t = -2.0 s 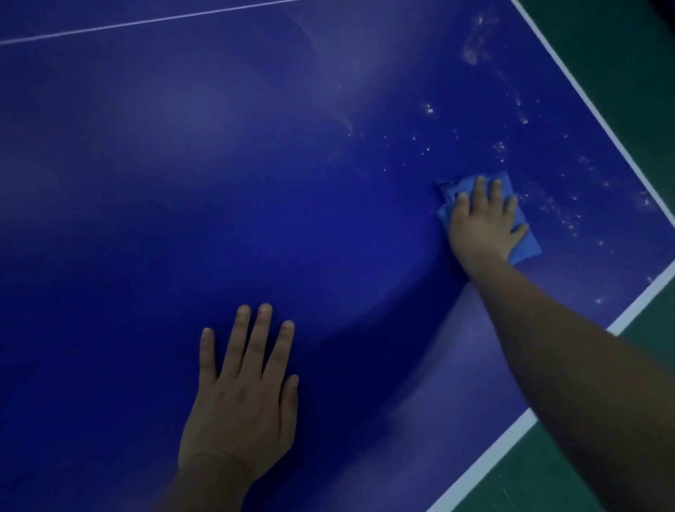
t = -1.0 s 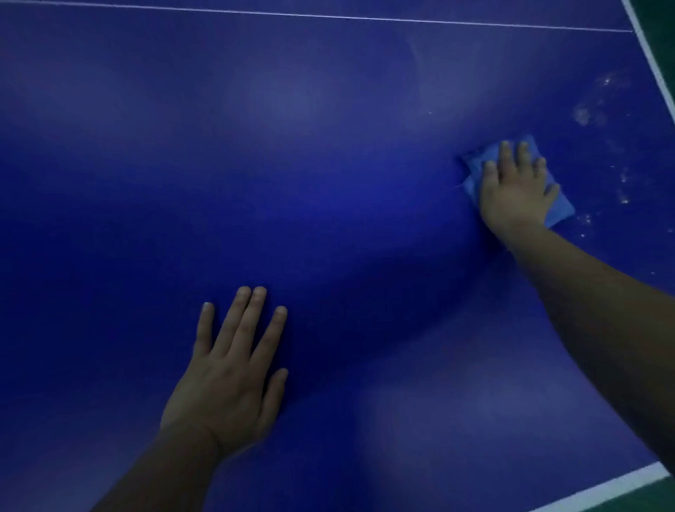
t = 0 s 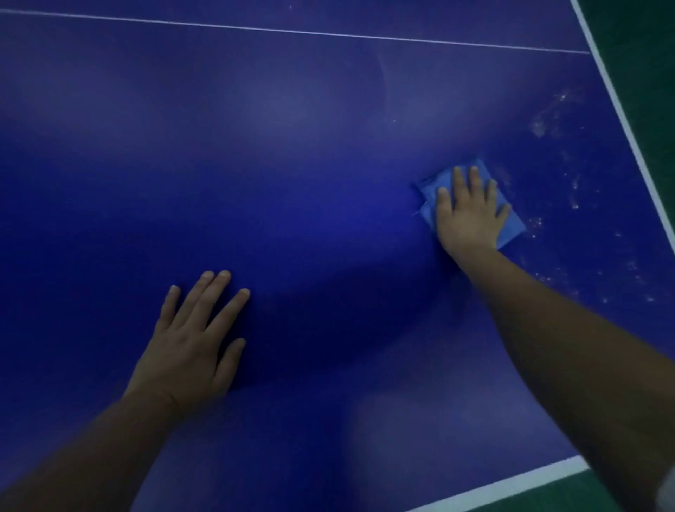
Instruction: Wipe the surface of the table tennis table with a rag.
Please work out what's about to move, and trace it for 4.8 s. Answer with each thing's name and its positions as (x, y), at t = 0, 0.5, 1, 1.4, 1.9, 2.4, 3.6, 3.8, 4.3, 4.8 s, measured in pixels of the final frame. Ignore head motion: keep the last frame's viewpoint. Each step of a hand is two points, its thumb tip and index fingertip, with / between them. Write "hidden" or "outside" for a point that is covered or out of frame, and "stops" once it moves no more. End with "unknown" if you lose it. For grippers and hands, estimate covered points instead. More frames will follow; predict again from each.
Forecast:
blue cleaning rag: (470, 209) (443, 181) (329, 146) (378, 131) (402, 129) (462, 82) (466, 74) (371, 97) (406, 205) (448, 153)
left hand: (241, 338)/(241, 293) (280, 200)/(262, 163) (281, 202)/(262, 167) (282, 205)/(267, 175) stops
right hand: (442, 190)/(458, 170) (412, 178)/(417, 154) (303, 149)/(297, 129) (347, 132)/(351, 111) (369, 125)/(377, 107) (440, 65)/(454, 53) (445, 52)/(462, 42) (346, 103)/(341, 85) (393, 227)/(370, 209) (425, 163)/(416, 141)

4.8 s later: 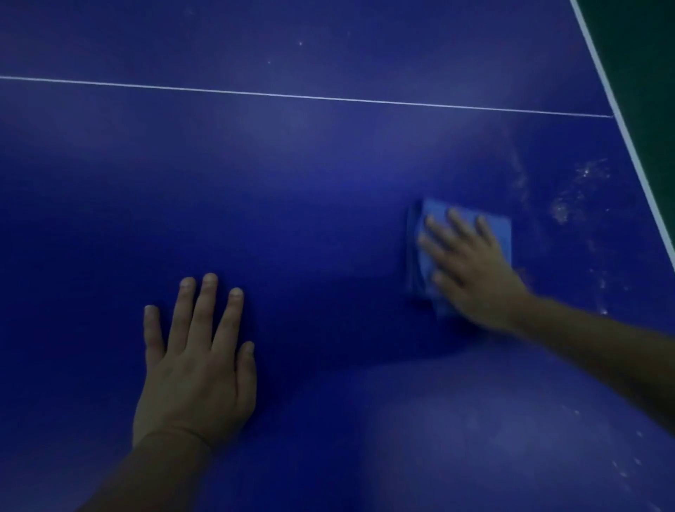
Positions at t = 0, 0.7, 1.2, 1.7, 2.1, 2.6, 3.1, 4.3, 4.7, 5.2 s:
blue cleaning rag: (459, 255) (463, 262) (406, 183) (367, 222) (456, 301) (557, 441) outside outside outside outside
left hand: (246, 339)/(228, 290) (244, 340)/(228, 291) (246, 338)/(228, 291) (248, 340)/(232, 287) (253, 343)/(241, 290) (273, 362)/(264, 306) (329, 424)/(319, 370) outside outside outside
right hand: (431, 266)/(419, 232) (432, 271)/(428, 233) (375, 186)/(380, 155) (330, 223)/(345, 190) (428, 269)/(459, 251) (536, 408)/(567, 395) outside outside outside/(628, 510) outside/(674, 489)

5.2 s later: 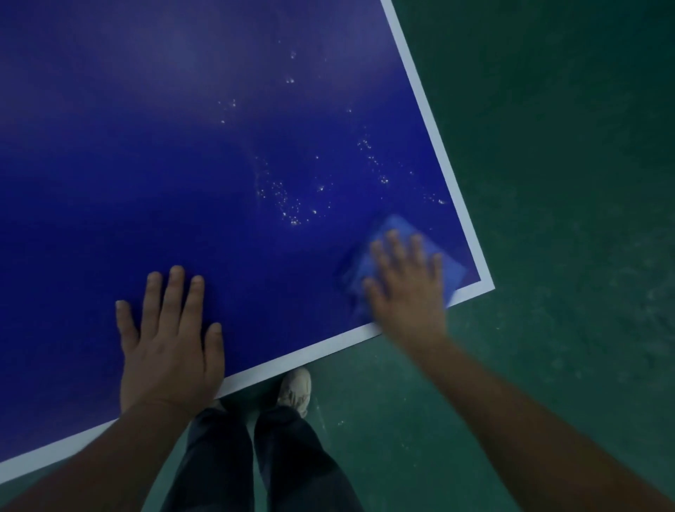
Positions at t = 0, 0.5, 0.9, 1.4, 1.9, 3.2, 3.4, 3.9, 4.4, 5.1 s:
blue cleaning rag: (404, 270) (417, 266) (383, 281) (326, 294) (441, 177) (366, 204) (306, 286) (241, 241) (256, 128) (299, 253)
right hand: (368, 278)/(378, 241) (390, 267)/(394, 237) (364, 285)/(367, 266) (297, 308)/(296, 286) (425, 163)/(428, 149) (337, 205)/(345, 182) (285, 315)/(261, 287) (226, 275)/(196, 248) (214, 123)/(223, 92) (276, 272)/(264, 239)

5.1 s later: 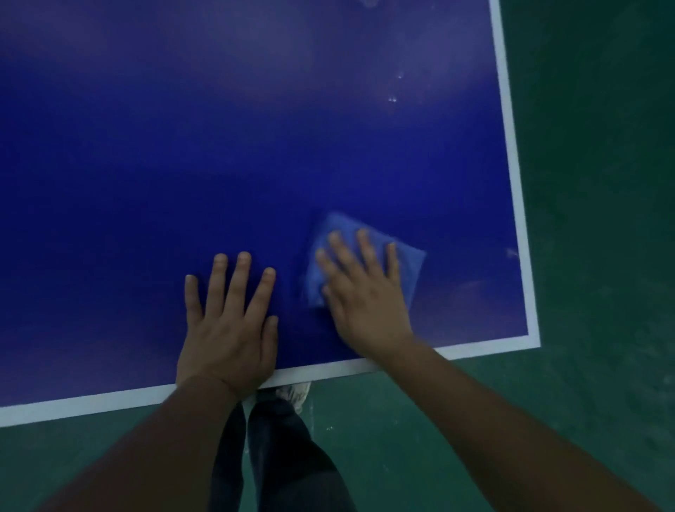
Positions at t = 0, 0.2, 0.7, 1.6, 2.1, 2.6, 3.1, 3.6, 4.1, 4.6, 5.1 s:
blue cleaning rag: (362, 268) (506, 263) (525, 299) (411, 308) (339, 279) (318, 293) (369, 175) (444, 75) (466, 89) (481, 105) (497, 102)
left hand: (270, 316)/(260, 271) (270, 315)/(258, 270) (269, 314)/(257, 269) (268, 314)/(255, 268) (268, 315)/(256, 267) (252, 296)/(224, 254) (249, 195)/(218, 164) (259, 197)/(238, 164) stops
right hand: (336, 280)/(331, 246) (486, 252)/(497, 226) (517, 283)/(533, 263) (409, 319)/(391, 301) (311, 288)/(308, 264) (295, 321)/(270, 290) (337, 189)/(329, 161) (417, 63)/(420, 45) (443, 81)/(443, 59) (454, 107)/(450, 79) (479, 93)/(481, 72)

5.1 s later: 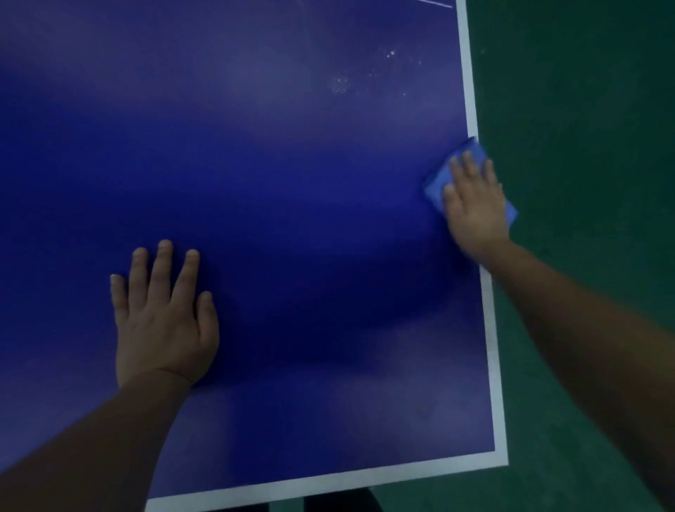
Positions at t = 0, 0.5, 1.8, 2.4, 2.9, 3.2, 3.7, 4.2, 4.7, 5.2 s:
blue cleaning rag: (470, 192) (446, 199) (365, 333) (362, 189) (353, 163) (393, 170) (386, 76) (441, 81) (450, 90) (482, 85)
left hand: (204, 291)/(184, 250) (205, 291)/(185, 249) (206, 290)/(189, 247) (208, 294)/(190, 252) (215, 250)/(185, 222) (223, 245)/(197, 214) stops
right hand: (450, 184)/(456, 159) (415, 178)/(429, 152) (324, 338)/(329, 301) (322, 180)/(330, 148) (314, 167)/(313, 138) (355, 174)/(361, 148) (356, 66)/(361, 45) (414, 71)/(419, 50) (424, 74)/(435, 50) (477, 57)/(482, 56)

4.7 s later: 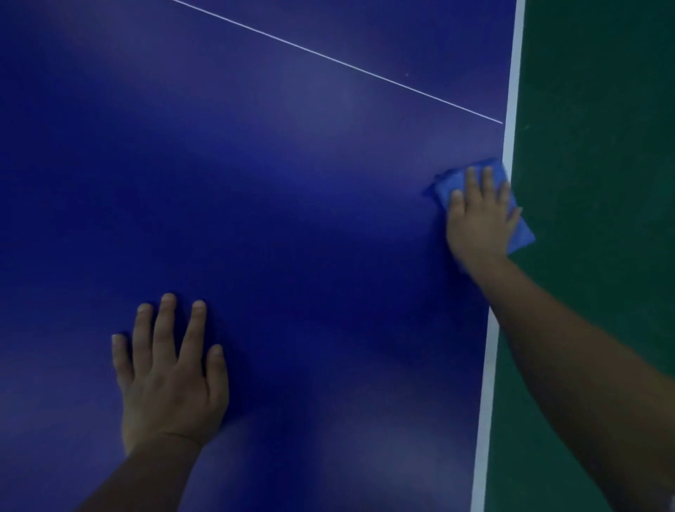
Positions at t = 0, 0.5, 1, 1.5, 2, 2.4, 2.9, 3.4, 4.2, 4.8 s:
blue cleaning rag: (482, 211) (517, 212) (479, 206) (453, 223) (402, 176) (239, 138) (419, 163) (420, 171) (487, 215) (446, 283)
left hand: (211, 344)/(189, 303) (211, 344)/(188, 303) (212, 344)/(189, 301) (211, 347)/(188, 303) (212, 350)/(190, 306) (212, 350)/(190, 305) (213, 350)/(191, 306) (214, 349)/(189, 307) (214, 345)/(191, 304) (198, 390)/(157, 349)
right hand: (457, 191)/(474, 168) (516, 190)/(522, 182) (461, 191)/(464, 172) (428, 200)/(443, 182) (375, 169)/(382, 147) (198, 138)/(196, 107) (395, 150)/(407, 127) (390, 167)/(391, 142) (458, 207)/(470, 181) (408, 272)/(421, 236)

